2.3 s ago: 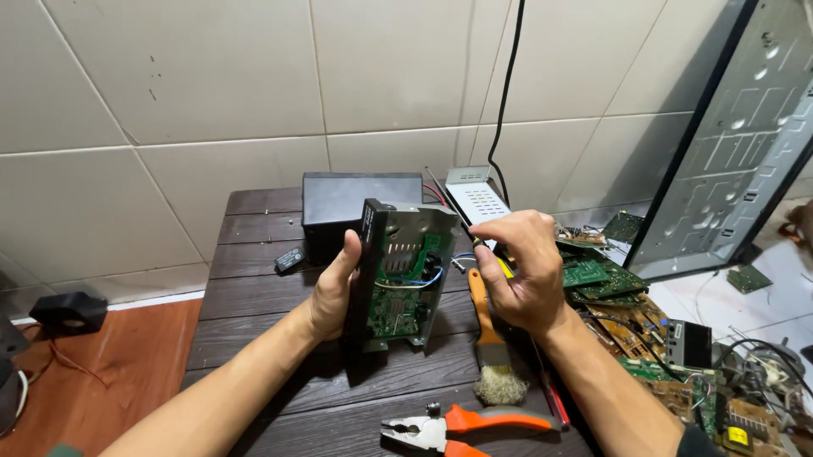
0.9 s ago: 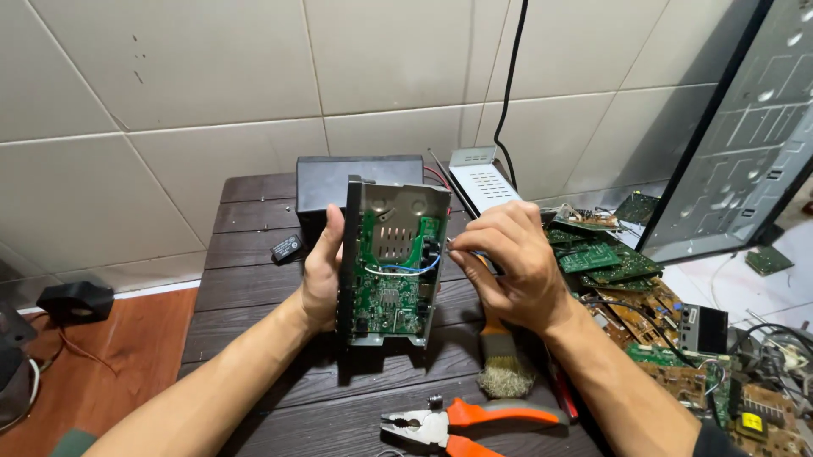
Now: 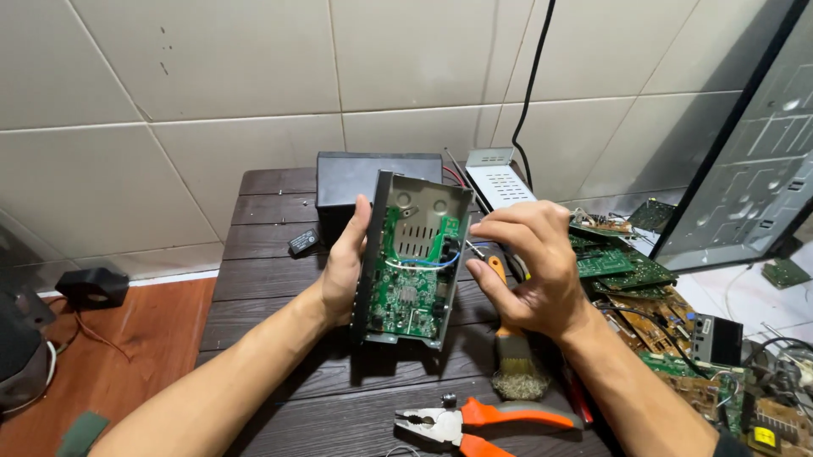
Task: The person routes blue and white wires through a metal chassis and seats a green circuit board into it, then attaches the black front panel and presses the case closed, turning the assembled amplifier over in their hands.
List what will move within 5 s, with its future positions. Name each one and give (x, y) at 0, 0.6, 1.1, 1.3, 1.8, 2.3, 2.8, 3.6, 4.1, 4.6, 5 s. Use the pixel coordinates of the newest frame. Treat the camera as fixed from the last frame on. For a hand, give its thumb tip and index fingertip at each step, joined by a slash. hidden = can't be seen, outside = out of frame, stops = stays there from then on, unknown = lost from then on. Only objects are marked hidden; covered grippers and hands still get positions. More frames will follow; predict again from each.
metal chassis with green circuit board: (410, 263) (411, 261) (407, 264) (406, 263) (406, 260) (419, 260) (424, 253) (422, 251) (423, 241) (426, 256) (425, 265)
left hand: (358, 199)/(433, 217) (362, 197)/(430, 210) (360, 195)/(430, 212) (356, 200)/(424, 225) (355, 189)/(418, 232) (372, 201)/(425, 217) (390, 210)/(417, 215) (376, 208)/(407, 205) (386, 215)/(394, 193) (409, 259)/(409, 222) (430, 280)/(432, 231)
right hand: (466, 262)/(471, 232) (436, 293)/(429, 262) (451, 281)/(438, 246) (488, 242)/(478, 211) (492, 233)/(483, 207) (473, 244)/(470, 227) (466, 251)/(479, 220) (464, 258)/(477, 213) (462, 246)/(487, 194) (464, 243)/(481, 196) (491, 229)/(483, 209)

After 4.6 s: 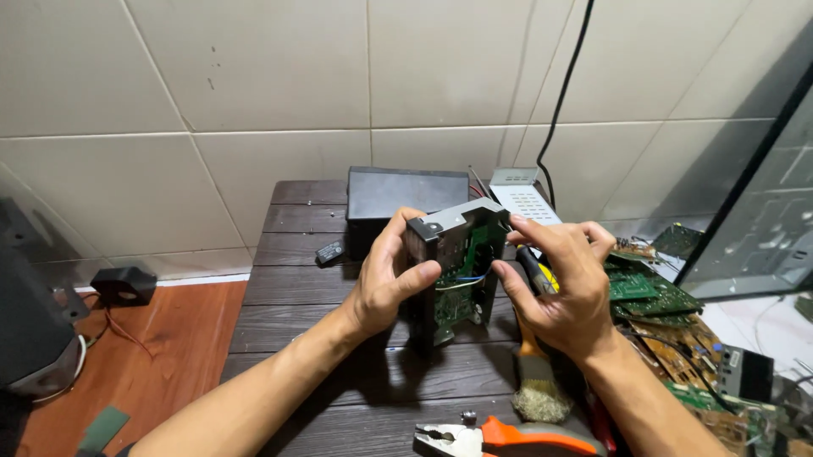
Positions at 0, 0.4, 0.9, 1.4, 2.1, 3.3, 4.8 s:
metal chassis with green circuit board: (455, 269) (452, 277) (403, 245) (424, 268) (429, 263) (430, 266) (449, 273)
black vented cover with white underside: (523, 202) (523, 202) (523, 202) (539, 212) (548, 258) (449, 275) (470, 274)
left hand: (439, 271)/(438, 234) (458, 292)/(459, 243) (354, 238)/(395, 203) (422, 265)/(421, 242) (443, 293)/(438, 211) (452, 302)/(443, 206) (476, 320)/(463, 218)
right hand: (493, 258)/(514, 213) (521, 245)/(514, 226) (537, 233)/(594, 199) (536, 250)/(575, 219) (569, 250)/(651, 214) (465, 327)/(499, 205) (468, 314)/(517, 213)

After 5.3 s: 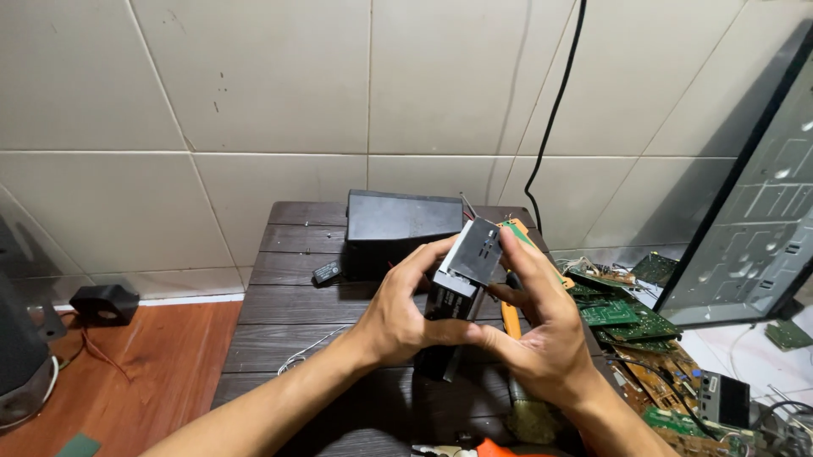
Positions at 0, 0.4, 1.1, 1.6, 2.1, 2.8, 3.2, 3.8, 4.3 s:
metal chassis with green circuit board: (450, 294) (450, 295) (465, 296) (468, 307) (470, 311) (435, 270) (442, 267) (443, 264) (434, 258)
black vented cover with white underside: (473, 279) (469, 278) (480, 284) (480, 298) (485, 299) (451, 264) (459, 258) (459, 256) (448, 247)
left hand: (477, 343)/(468, 237) (476, 335)/(480, 247) (474, 311)/(462, 227) (472, 324)/(467, 254) (485, 340)/(472, 254) (429, 257)/(406, 202) (446, 278)/(432, 230) (452, 281)/(432, 229) (428, 252)/(416, 222)
right hand: (464, 334)/(502, 231) (453, 334)/(495, 237) (458, 331)/(501, 254) (515, 295)/(498, 246) (508, 298)/(502, 246) (439, 345)/(493, 244) (449, 336)/(470, 266) (455, 342)/(465, 266) (454, 353)/(498, 243)

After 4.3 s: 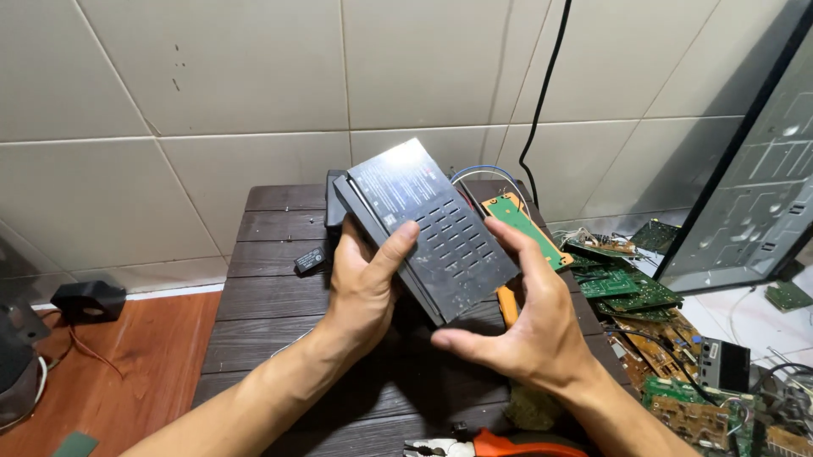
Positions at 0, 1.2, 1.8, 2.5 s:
metal chassis with green circuit board: (417, 241) (404, 223) (399, 216) (397, 203)
black vented cover with white underside: (431, 228) (418, 212) (413, 205) (408, 199)
left hand: (409, 235)/(397, 203) (406, 228)/(382, 200) (412, 227)/(373, 190) (395, 242)/(399, 205)
right hand: (442, 343)/(485, 221) (461, 314)/(492, 227) (459, 307)/(495, 232) (490, 274)/(493, 233)

